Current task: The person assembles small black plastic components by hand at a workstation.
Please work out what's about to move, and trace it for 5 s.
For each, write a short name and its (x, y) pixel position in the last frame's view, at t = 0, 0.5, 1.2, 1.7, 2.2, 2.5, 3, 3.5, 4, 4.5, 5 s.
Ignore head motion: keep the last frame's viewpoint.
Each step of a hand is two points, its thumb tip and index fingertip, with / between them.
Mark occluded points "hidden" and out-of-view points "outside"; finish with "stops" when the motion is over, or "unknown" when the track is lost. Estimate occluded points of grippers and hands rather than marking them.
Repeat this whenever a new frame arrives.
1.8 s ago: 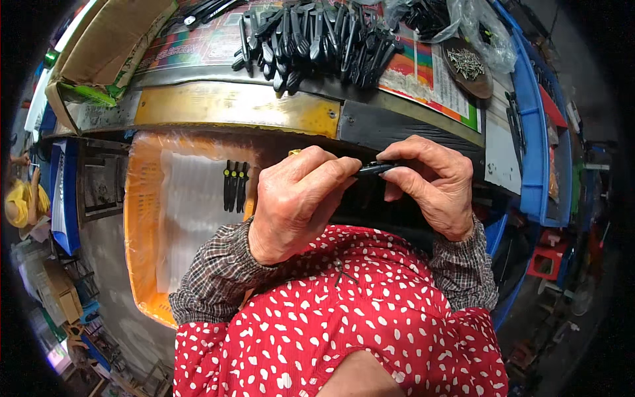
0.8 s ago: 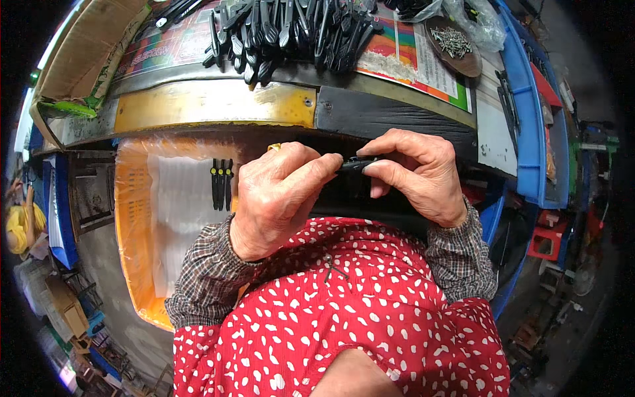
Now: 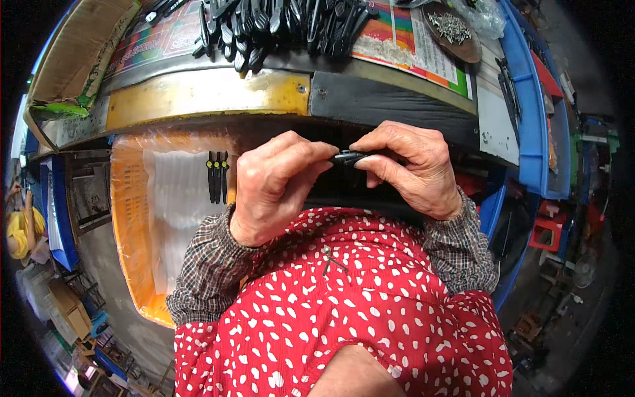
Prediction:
black plastic handle with end clip: (339, 158) (334, 153) (238, 44) hidden hidden hidden hidden hidden hidden hidden hidden
long black plastic handle: hidden hidden hidden hidden hidden hidden hidden hidden outside (236, 2) (271, 40)
left hand: (320, 167)/(330, 152) (318, 162)/(325, 148) (202, 56)/(213, 37) (223, 9)/outside (188, 25)/(204, 8) (197, 23)/(220, 5) (186, 7)/outside (187, 8)/(181, 5) (178, 3)/(175, 3) (216, 21)/(227, 22) (252, 61)/(257, 61)
right hand: (361, 163)/(354, 149) (355, 155)/(353, 147) (375, 113)/(372, 98) (374, 106)/(369, 104) (373, 110)/(369, 107) (373, 109)/(368, 107) (375, 108)/(370, 107) (413, 31)/(412, 24) (408, 1)/(406, 1) (398, 14)/outside outside

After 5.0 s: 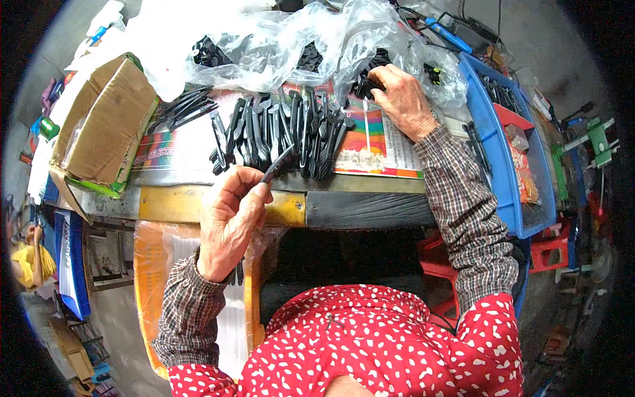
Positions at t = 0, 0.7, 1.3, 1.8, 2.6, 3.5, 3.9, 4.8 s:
long black plastic handle: (275, 169) (285, 178) (292, 183) (293, 185) (293, 187) (343, 86) (357, 87) (356, 91)
small black plastic clip: hidden hidden hidden (381, 82) (368, 84) (367, 84) (371, 100) (398, 120)
left hand: (263, 187)/(266, 185) (274, 195)/(275, 195) (278, 199)/(279, 200) (278, 201)/(277, 201) (277, 203)/(276, 203) (352, 93)/(347, 96) (358, 89)/(356, 98) (354, 99)/(348, 90)
right hand: (372, 90)/(371, 78) (373, 87)/(373, 79) (373, 86)/(375, 77) (374, 85)/(377, 72) (375, 88)/(374, 83) (377, 89)/(373, 83) (378, 104)/(373, 96) (399, 123)/(395, 113)

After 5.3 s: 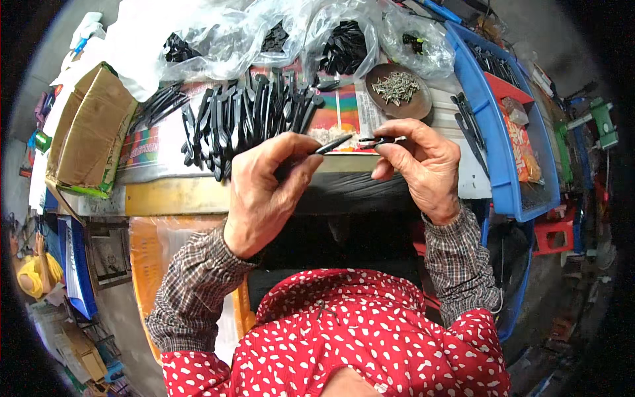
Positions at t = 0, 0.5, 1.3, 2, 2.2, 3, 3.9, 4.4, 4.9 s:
long black plastic handle: (323, 150) (331, 198) (327, 205) (324, 207) (326, 204) (320, 207) (291, 198) (229, 171) (180, 148)
small black plastic clip: (375, 141) (360, 182) (346, 198) (337, 203) (339, 203) (336, 204) (313, 205) (239, 189) (182, 175)
left hand: (313, 158)/(312, 150) (315, 208)/(319, 195) (317, 214)/(321, 201) (315, 215)/(319, 204) (317, 213)/(320, 202) (315, 213)/(315, 204) (274, 213)/(277, 193) (174, 161)/(179, 148) (161, 120)/(164, 106)
right hand: (381, 149)/(375, 131) (369, 188)/(365, 171) (357, 198)/(350, 187) (352, 204)/(343, 194) (354, 203)/(346, 193) (347, 202)/(342, 193) (338, 201)/(335, 185) (341, 186)/(339, 181) (354, 159)/(352, 155)

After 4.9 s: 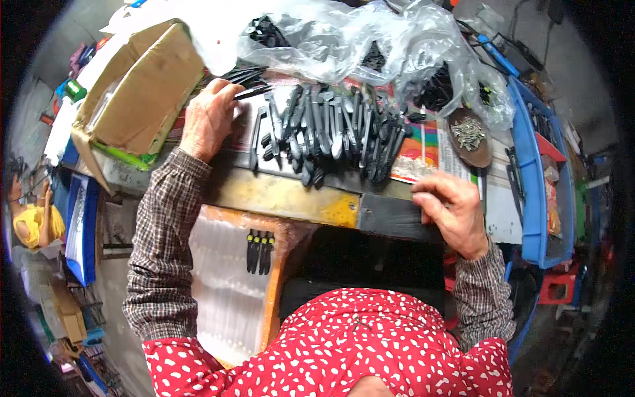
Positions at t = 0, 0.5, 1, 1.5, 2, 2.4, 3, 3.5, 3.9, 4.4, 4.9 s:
small black plastic clip: (417, 117) (418, 118) (418, 120) (435, 172) (426, 215) (408, 225) (398, 228) (393, 233) (390, 229) (362, 215) hidden
long black plastic handle: hidden (249, 94) (257, 106) (347, 178) (382, 222) (382, 227) (378, 229) (376, 232) (374, 226) (335, 204) hidden
left hand: (229, 104)/(238, 92) (236, 103)/(236, 96) (244, 121)/(246, 114) (332, 191)/(337, 184) (367, 232)/(372, 218) (366, 237)/(377, 224) (361, 237)/(374, 226) (360, 237)/(374, 227) (361, 234)/(370, 221) (317, 205)/(329, 194) (243, 142)/(257, 131)
right hand: (417, 195)/(415, 192) (426, 124)/(423, 112) (419, 124)/(415, 116) (433, 175)/(432, 162) (424, 218)/(420, 202) (407, 228)/(405, 213) (405, 228)/(402, 218) (402, 232)/(398, 222) (399, 228)/(397, 221) (397, 226)/(396, 213) (397, 213)/(395, 210)

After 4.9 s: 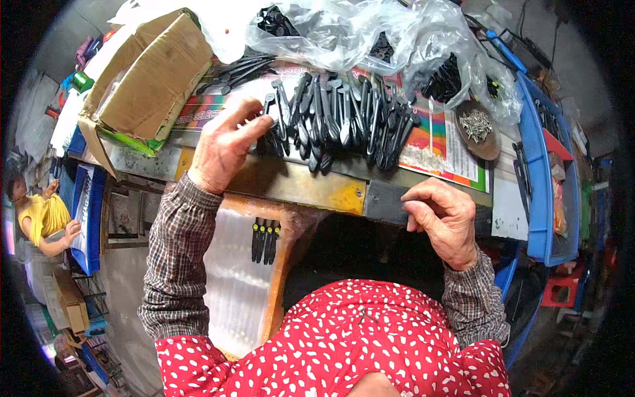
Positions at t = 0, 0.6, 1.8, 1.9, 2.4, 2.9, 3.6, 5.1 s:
long black plastic handle: hidden hidden (275, 101) (283, 113) (320, 152) (347, 161) (391, 216) (380, 223)
small black plastic clip: hidden hidden hidden (437, 91) (441, 91) (439, 105) (424, 208) (401, 222)
left hand: (254, 130)/(269, 119) (238, 87)/(242, 73) (265, 116)/(269, 104) (274, 129)/(277, 117) (310, 169)/(312, 154) (331, 176)/(336, 166) (379, 226)/(384, 212) (372, 230)/(380, 220)
right hand: (409, 205)/(407, 202) (434, 145)/(434, 140) (437, 94)/(438, 83) (439, 94)/(441, 84) (445, 96)/(445, 89) (448, 112)/(445, 102) (432, 213)/(427, 201) (413, 225)/(408, 218)

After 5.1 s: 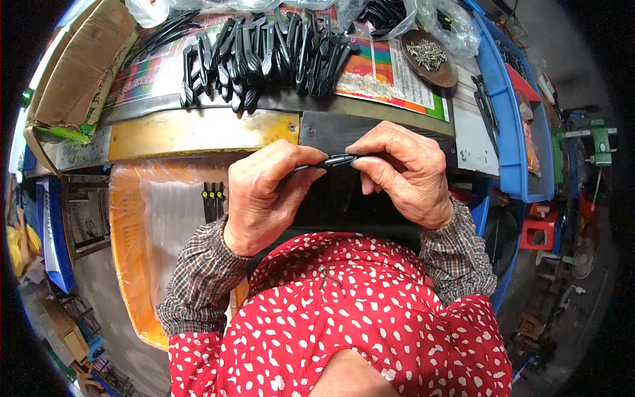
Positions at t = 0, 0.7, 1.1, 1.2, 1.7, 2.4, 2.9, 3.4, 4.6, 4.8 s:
long black plastic handle: (319, 164) (294, 138) hidden hidden hidden hidden hidden hidden hidden hidden
small black plastic clip: (344, 159) (322, 145) hidden hidden hidden hidden hidden hidden hidden hidden
long black plastic handle: hidden hidden hidden hidden hidden (177, 39) (171, 53) (192, 52) (343, 132) (337, 142)
small black plastic clip: hidden hidden hidden hidden hidden (380, 39) (379, 43) (387, 44) (375, 147) (382, 133)
left hand: (313, 173)/(318, 159) (269, 150)/(278, 122) (190, 69)/(205, 53) (192, 68)/(210, 52) (163, 52)/(169, 39) (167, 45)/(168, 41) (158, 63)/(158, 54) (184, 69)/(190, 50) (330, 149)/(331, 139) (327, 154)/(327, 141)
right hand: (360, 160)/(353, 153) (346, 161)/(345, 141) (353, 140)/(351, 128) (353, 140)/(350, 130) (356, 135)/(353, 128) (394, 40)/(392, 35) (389, 40)/(383, 35) (390, 54)/(383, 38) (378, 153)/(374, 135) (383, 145)/(387, 124)

